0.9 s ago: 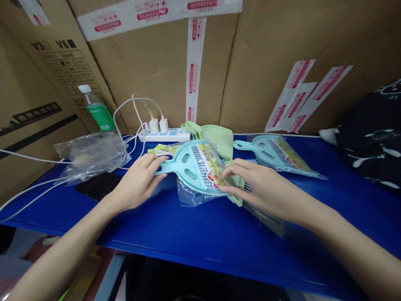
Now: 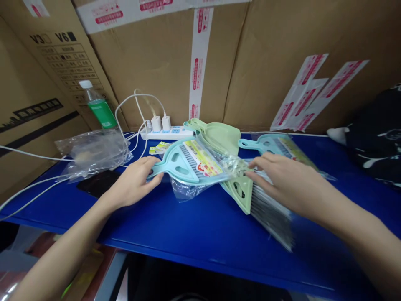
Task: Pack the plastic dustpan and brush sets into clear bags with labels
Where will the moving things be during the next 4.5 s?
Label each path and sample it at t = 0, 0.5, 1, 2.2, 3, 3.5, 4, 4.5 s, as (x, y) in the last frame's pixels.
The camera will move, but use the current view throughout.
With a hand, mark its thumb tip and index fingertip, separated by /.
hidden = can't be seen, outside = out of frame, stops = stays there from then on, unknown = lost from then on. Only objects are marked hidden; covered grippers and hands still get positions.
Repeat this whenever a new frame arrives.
green hand brush: (249, 194) (232, 173) (258, 173) (269, 204) stops
stack of green and blue brushes: (246, 202) (237, 185) (253, 203) (267, 216) stops
light blue dustpan: (193, 163) (180, 147) (179, 150) (197, 168) (206, 180) (208, 217) (200, 178) (208, 180)
light blue hand brush: (187, 162) (175, 147) (174, 150) (190, 166) (197, 177) (200, 207) (193, 176) (200, 176)
yellow-green paper label: (202, 159) (188, 141) (190, 143) (207, 162) (236, 161) (172, 147) (165, 150) (165, 150)
clear plastic bag: (197, 171) (186, 156) (186, 158) (202, 178) (208, 193) (213, 225) (203, 190) (207, 190)
left hand: (163, 172)/(161, 171) (154, 162)/(151, 163) (153, 163)/(151, 162) (165, 174)/(163, 172) (166, 184)/(167, 181) (170, 200)/(173, 196) (165, 183)/(168, 178) (139, 181)/(137, 164)
right hand: (243, 170)/(247, 174) (219, 179)/(217, 165) (217, 173)/(220, 171) (260, 136)/(250, 135) (236, 163)/(230, 158) (179, 142)/(176, 140) (220, 154)/(218, 149) (218, 173)/(213, 155)

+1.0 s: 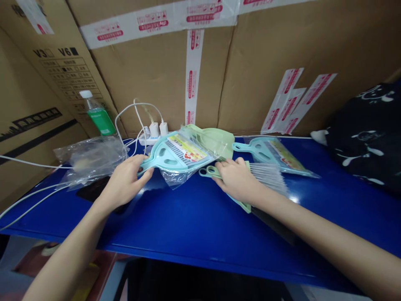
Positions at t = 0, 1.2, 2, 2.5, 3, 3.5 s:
green hand brush: (251, 174) (262, 201) stops
stack of green and blue brushes: (247, 202) (262, 214) stops
light blue dustpan: (179, 155) (195, 171) (205, 182) (210, 216) (201, 180) (205, 182)
light blue hand brush: (174, 155) (188, 170) (197, 179) (202, 207) (194, 178) (197, 179)
yellow-green paper label: (188, 148) (205, 165) (230, 163) (171, 152) (164, 155) (164, 155)
clear plastic bag: (185, 162) (200, 180) (207, 194) (212, 224) (202, 191) (205, 191)
left hand: (154, 167)/(151, 167) (165, 178)/(163, 176) (167, 187)/(168, 184) (171, 202)/(174, 199) (166, 186)/(168, 182) (141, 186)/(138, 170)
right hand: (214, 175)/(217, 173) (250, 141)/(242, 139) (231, 165)/(225, 161) (178, 147)/(174, 145) (216, 157)/(213, 153) (215, 175)/(209, 158)

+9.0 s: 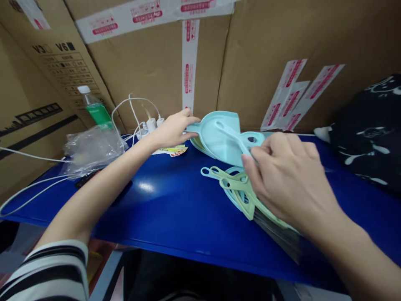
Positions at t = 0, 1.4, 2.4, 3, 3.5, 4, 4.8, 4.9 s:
stack of green and blue brushes: (247, 203) (257, 204) (243, 194) (249, 194) (249, 201) stops
light blue hand brush: (254, 146) (279, 168) (259, 175) (265, 177) (271, 189) stops
light blue dustpan: (273, 152) (273, 152) (273, 152) (273, 152) (273, 152) (257, 142) (187, 154) (189, 152)
light blue hand brush: (270, 149) (270, 149) (270, 149) (270, 149) (270, 149) (258, 141) (189, 155) (189, 154)
yellow-green paper label: (291, 151) (291, 151) (291, 151) (291, 151) hidden hidden (210, 144) (210, 145)
clear plastic bag: (286, 155) (286, 155) (286, 155) (286, 155) (286, 155) (269, 140) (205, 166) (205, 165)
left hand: (196, 135)/(199, 126) (236, 192)/(234, 184) (214, 177)/(218, 168) (212, 180)/(213, 167) (186, 182)/(191, 180) (180, 183)/(185, 183) (184, 173)/(187, 161) (181, 171)/(184, 162)
right hand: (239, 157)/(246, 167) (251, 184)/(274, 191) (239, 203)/(249, 191) (250, 207)/(259, 192) (259, 152)/(267, 155) (258, 149)/(261, 155) (215, 171)/(218, 168) (222, 169)/(223, 169)

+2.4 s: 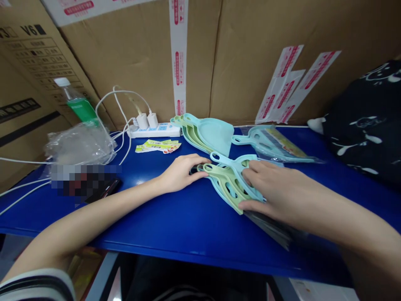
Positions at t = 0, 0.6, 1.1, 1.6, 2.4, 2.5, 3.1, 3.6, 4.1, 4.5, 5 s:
stack of green and blue brushes: (237, 191) (244, 191) (244, 199) stops
light blue hand brush: (254, 171) (260, 174) (266, 187) stops
light blue dustpan: (274, 145) (274, 145) (274, 145) (245, 137) (153, 153) (155, 151) (151, 187) (151, 202) (156, 204) (153, 205) (125, 209)
light blue hand brush: (269, 143) (269, 143) (269, 143) (249, 135) (169, 154) (170, 152) (145, 191) (146, 206) (151, 207) (148, 208) (116, 214)
yellow-green paper label: (286, 143) (286, 143) hidden hidden (202, 140) (202, 141) (176, 172) (175, 189) (178, 192) (179, 192) (166, 146)
clear plastic bag: (281, 148) (281, 148) (281, 148) (262, 133) (196, 164) (197, 163) (171, 196) (166, 208) (168, 210) (168, 212) (143, 218)
left hand: (208, 174)/(212, 165) (205, 178)/(207, 164) (178, 182)/(183, 180) (172, 183)/(178, 183) (174, 173)/(178, 159) (171, 171)/(175, 161) (130, 207)/(144, 197) (125, 220)/(142, 202) (127, 220)/(145, 199) (125, 220)/(144, 196) (81, 233)/(110, 204)
right hand: (233, 200)/(244, 188) (244, 203)/(253, 188) (253, 146)/(261, 149) (252, 144)/(255, 150) (207, 169)/(211, 165) (215, 167)/(216, 166) (217, 170)/(229, 182) (189, 181)/(196, 192) (190, 183)/(198, 197) (185, 193)/(176, 167) (169, 139)/(158, 126)

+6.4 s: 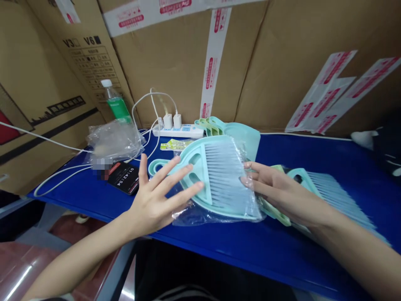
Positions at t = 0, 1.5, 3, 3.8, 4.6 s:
light blue dustpan: (216, 180) (228, 169) (233, 167) (244, 135) (242, 135)
light blue hand brush: (207, 174) (217, 166) (231, 165) (328, 171) (315, 176)
clear plastic bag: (216, 192) hidden (118, 144) stops
right hand: (236, 179)/(223, 171) (237, 174)/(228, 155) (248, 178)/(239, 172) (300, 160)/(303, 172) (285, 190)/(311, 202)

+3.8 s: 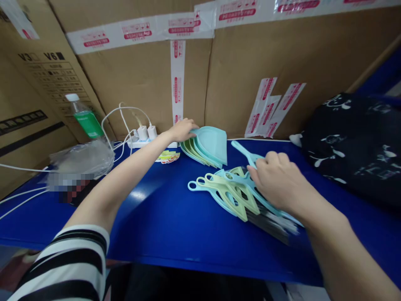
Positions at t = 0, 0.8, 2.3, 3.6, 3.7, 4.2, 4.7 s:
stack of green and blue brushes: (238, 199) (238, 199) (246, 185) (242, 182) stops
light blue hand brush: (254, 191) (254, 191) (254, 177) (237, 177) (238, 182) stops
light blue hand brush: (266, 171) (260, 176) (258, 168) (249, 166) (248, 168) (251, 169) (254, 170)
left hand: (195, 135)/(198, 131) (189, 138)/(193, 134) (211, 182)/(207, 175) (174, 215)/(175, 217) stops
right hand: (247, 164)/(253, 174) (241, 191)/(259, 199) (245, 188)/(256, 188) (238, 183)/(253, 186) (233, 180)/(251, 185) (232, 179)/(258, 185) (240, 176)/(259, 182)

